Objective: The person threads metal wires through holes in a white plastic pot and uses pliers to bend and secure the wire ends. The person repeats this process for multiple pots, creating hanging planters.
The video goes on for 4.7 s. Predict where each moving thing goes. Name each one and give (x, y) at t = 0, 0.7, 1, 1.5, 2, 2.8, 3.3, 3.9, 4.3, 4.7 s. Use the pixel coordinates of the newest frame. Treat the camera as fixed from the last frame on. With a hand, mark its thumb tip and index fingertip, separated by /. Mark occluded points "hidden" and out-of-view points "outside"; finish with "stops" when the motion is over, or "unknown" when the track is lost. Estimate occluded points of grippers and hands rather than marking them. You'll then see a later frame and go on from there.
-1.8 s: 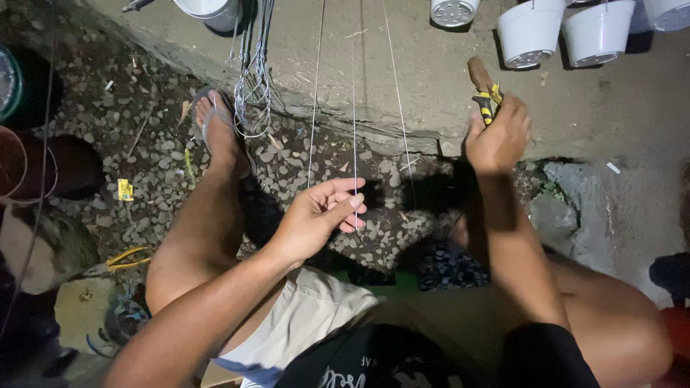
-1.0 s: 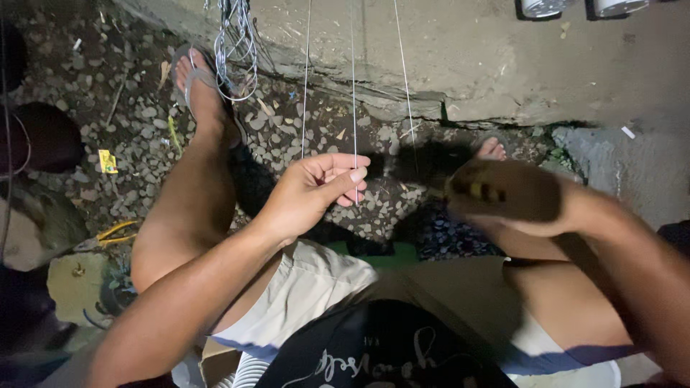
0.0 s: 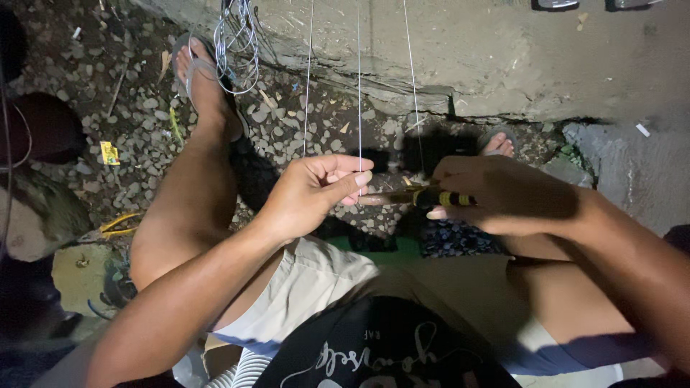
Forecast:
yellow and black pliers: (420, 198) (420, 203) (419, 203) (414, 204) (417, 204) (415, 193) (415, 195) (418, 217) (417, 212) (416, 204)
three-strand metal wire hanger: (359, 93) (358, 89) (357, 86) (356, 75) (355, 79) (354, 80) (354, 86) stops
left hand: (361, 180)/(370, 167) (359, 183)/(368, 172) (358, 185)/(368, 172) (359, 181)/(365, 182) stops
right hand: (436, 217)/(443, 196) (435, 224)/(444, 202) (432, 222)/(441, 195) (425, 223)/(429, 203) (443, 219)/(428, 187) (439, 180)/(439, 174) (430, 190)/(429, 175) (427, 230)/(445, 243) (425, 223)/(446, 233) (423, 222)/(436, 220)

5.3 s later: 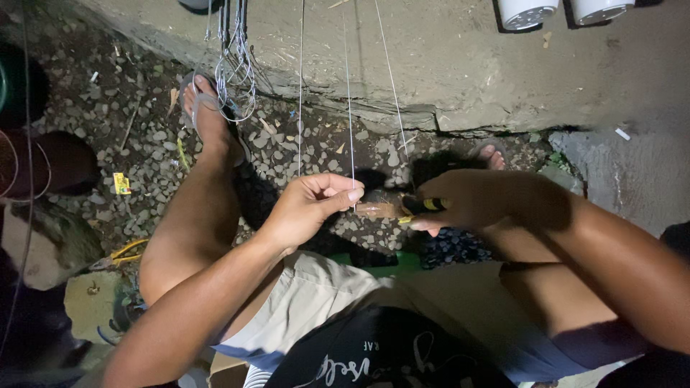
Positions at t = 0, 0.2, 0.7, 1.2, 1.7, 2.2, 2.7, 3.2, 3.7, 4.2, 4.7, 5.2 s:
yellow and black pliers: (410, 211) (408, 211) (408, 211) (409, 212) (413, 225) (410, 221) (408, 218) (409, 212) (415, 219) (413, 226) stops
right hand: (416, 226)/(430, 225) (416, 227)/(429, 223) (412, 228)/(435, 224) (420, 227)/(436, 229) (424, 240)/(437, 247) (417, 234)/(437, 248) (413, 232)/(432, 233) (416, 231)/(419, 215) (426, 237)/(442, 241) (423, 240)/(443, 252) (421, 234)/(454, 250) (421, 231)/(460, 238)

